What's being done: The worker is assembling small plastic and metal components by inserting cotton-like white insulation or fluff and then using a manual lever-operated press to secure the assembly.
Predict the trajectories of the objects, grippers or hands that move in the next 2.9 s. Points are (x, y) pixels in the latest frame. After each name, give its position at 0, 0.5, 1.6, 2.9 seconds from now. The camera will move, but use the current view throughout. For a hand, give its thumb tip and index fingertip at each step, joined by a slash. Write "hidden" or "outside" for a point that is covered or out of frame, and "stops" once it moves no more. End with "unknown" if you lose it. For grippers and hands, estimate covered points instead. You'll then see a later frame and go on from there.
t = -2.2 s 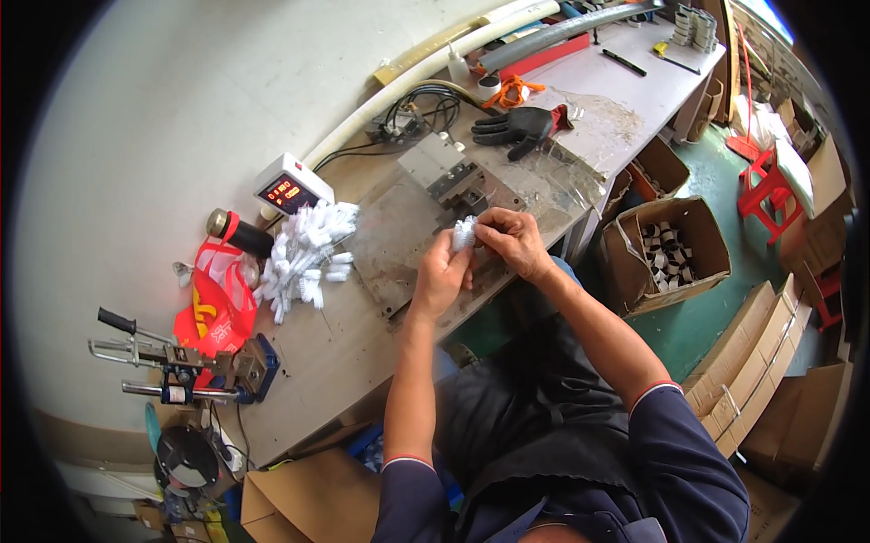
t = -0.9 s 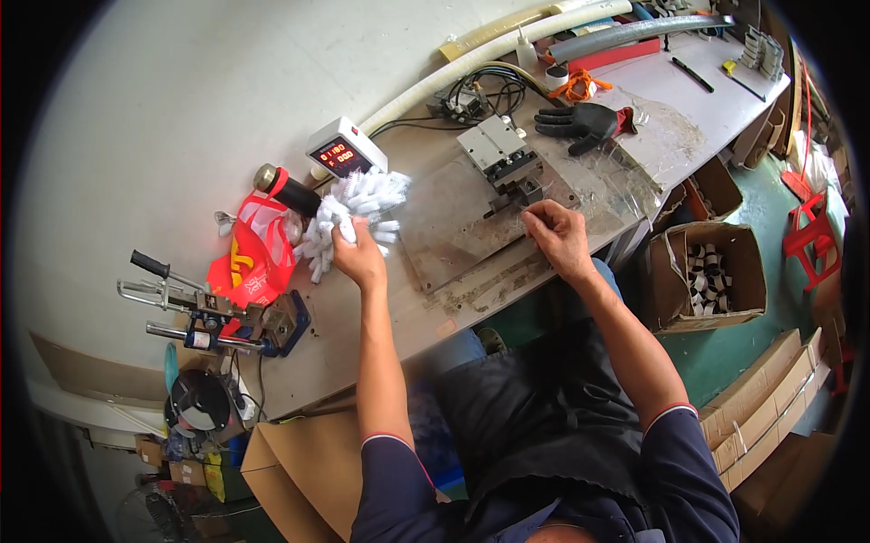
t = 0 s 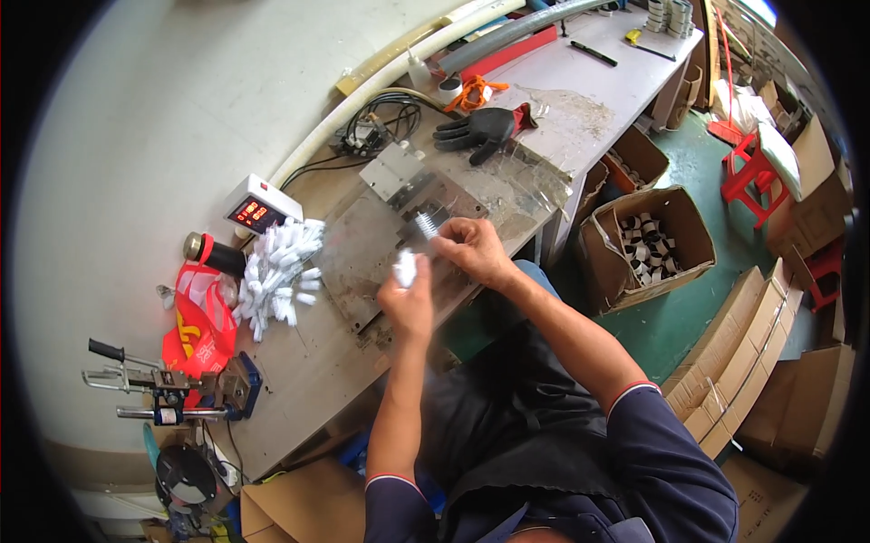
bunch of small white brushes: (405, 269) (365, 251) (362, 253) (368, 248)
white bristle brush with wire stem: (426, 225) (407, 251) (404, 255) (411, 245)
left hand: (424, 257)/(422, 254) (387, 244)/(389, 244) (382, 248)/(386, 249) (389, 243)/(394, 243)
right hand: (435, 243)/(439, 246) (422, 261)/(431, 256) (421, 257)/(429, 258) (456, 210)/(450, 236)

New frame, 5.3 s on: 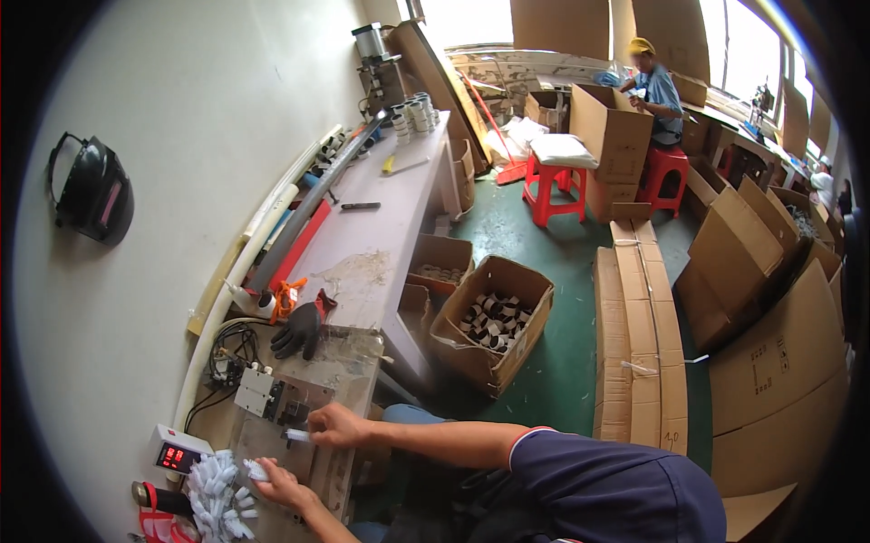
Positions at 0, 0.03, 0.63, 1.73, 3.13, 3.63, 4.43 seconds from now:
bunch of small white brushes: (256, 471) (256, 470) (258, 469) (263, 466) (270, 462) (287, 445) (278, 453)
white bristle brush with wire stem: (298, 436) (297, 435) (296, 436) (303, 429) (297, 416) (294, 417) (282, 414)
left hand: (260, 458)/(260, 457) (260, 457)/(260, 457) (265, 454)/(263, 457) (270, 452)/(269, 454) (273, 449)/(274, 453) (291, 439)/(280, 438) (282, 445)/(274, 448)
right hand: (318, 436)/(319, 434) (317, 437)/(318, 434) (316, 440)/(317, 437) (317, 435)/(320, 432) (311, 417)/(318, 415) (309, 416)/(315, 415) (317, 402)/(311, 393)

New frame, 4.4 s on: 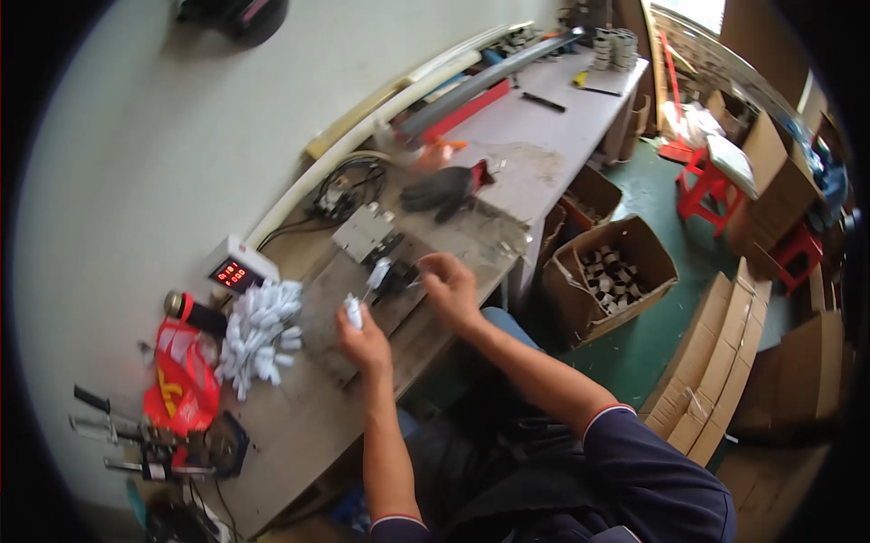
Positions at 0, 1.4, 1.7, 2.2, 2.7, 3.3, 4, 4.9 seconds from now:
bunch of small white brushes: (353, 312) (392, 323) (385, 324) (384, 320) (382, 321) (357, 317) (358, 316) (348, 319)
white bristle brush with wire stem: (379, 273) (402, 302) (393, 306) (393, 303) hidden hidden hidden hidden
left hand: (363, 305)/(352, 305) (389, 317)/(390, 306) (382, 319)/(381, 310) (387, 319)/(381, 304) (385, 320)/(382, 304) (363, 310)/(357, 304) (364, 308)/(358, 303) (355, 309)/(344, 305)
right hand: (425, 275)/(423, 264) (408, 287)/(406, 289) (397, 294)/(394, 296) (396, 293)/(395, 298) (396, 298)/(397, 301) (445, 296)/(440, 306) (535, 395)/(537, 396) (529, 394)/(531, 396)

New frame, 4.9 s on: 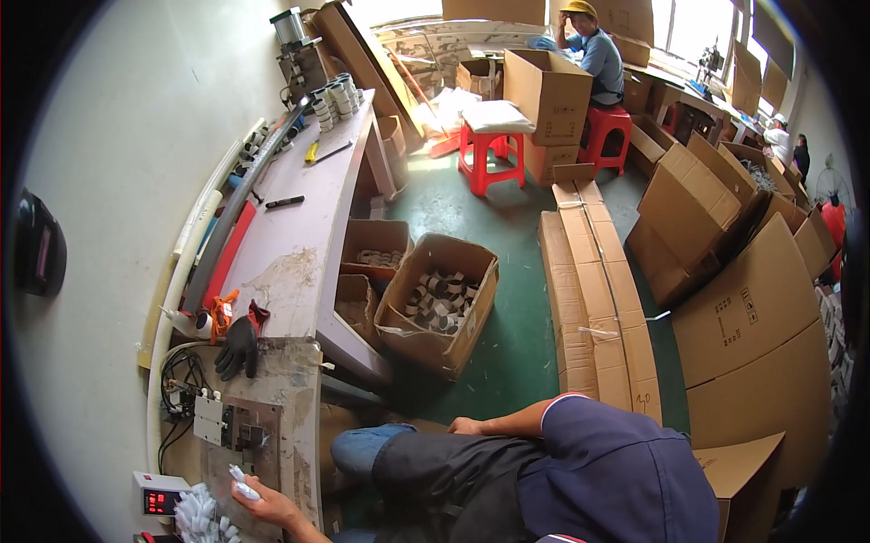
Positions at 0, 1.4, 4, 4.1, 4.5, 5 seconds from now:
bunch of small white brushes: (246, 487) (234, 508) (236, 503) (236, 506) (236, 505) (239, 512)
left hand: (244, 477)/(236, 478) (230, 492)/(237, 491) stops

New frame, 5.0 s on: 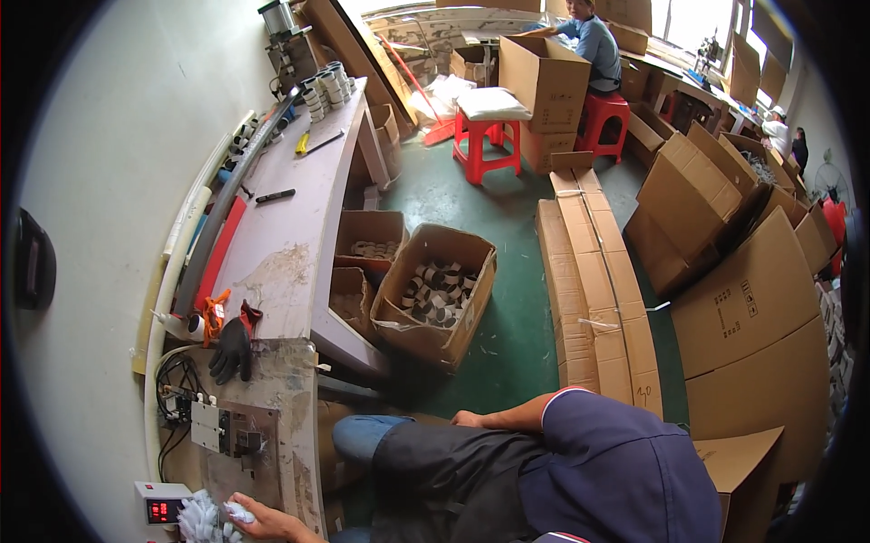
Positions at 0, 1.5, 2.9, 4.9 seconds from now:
bunch of small white brushes: (239, 512) outside (229, 535) (235, 505)
white bristle brush with wire stem: hidden hidden (241, 517) (394, 307)
left hand: (234, 492)/(231, 493) outside/(233, 539) (237, 518)/(228, 510) (242, 490)/(249, 491)
right hand: (446, 431)/(451, 431) (448, 425)/(452, 424) (361, 424)/(361, 421) (411, 332)/(414, 334)

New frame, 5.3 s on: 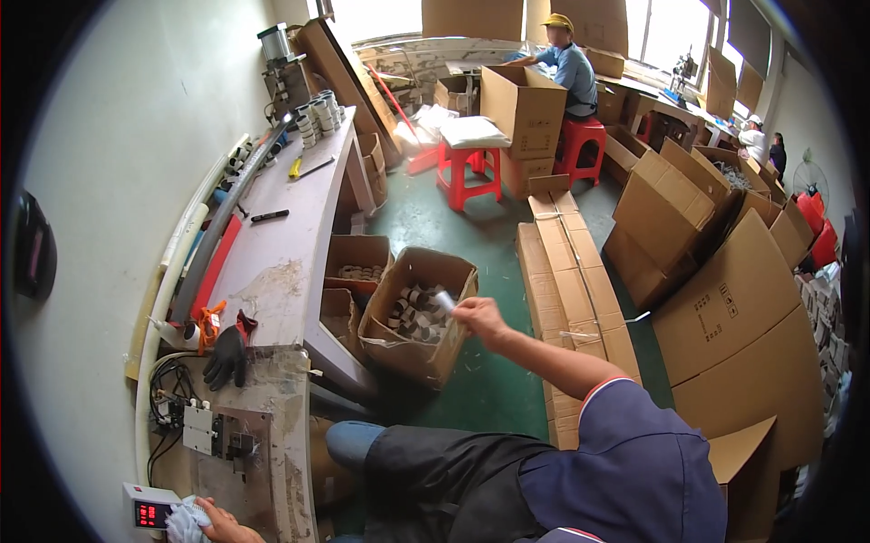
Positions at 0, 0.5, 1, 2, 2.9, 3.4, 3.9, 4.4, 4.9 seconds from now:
bunch of small white brushes: (198, 513) (207, 533) (207, 531) (213, 527) (216, 519) (239, 488) (247, 481) (238, 498) (244, 494)
white bristle brush with wire stem: (444, 300) (228, 472) (222, 463) (253, 451) (249, 447) (241, 448) (243, 450) (241, 461) (248, 455)
left hand: (195, 498)/(202, 499) (201, 518)/(210, 520) (202, 513)/(214, 516) (210, 512)/(209, 511) (214, 508)/(213, 506) (239, 483)/(230, 482) (249, 481)/(237, 480) (242, 494)/(230, 494) (246, 486)/(237, 489)
right hand: (451, 311)/(452, 314) (251, 473)/(252, 467) (243, 467)/(246, 462) (267, 452)/(270, 448) (260, 448)/(266, 444) (255, 448)/(262, 444) (255, 450)/(262, 446) (257, 442)/(253, 436) (254, 449)/(249, 445)

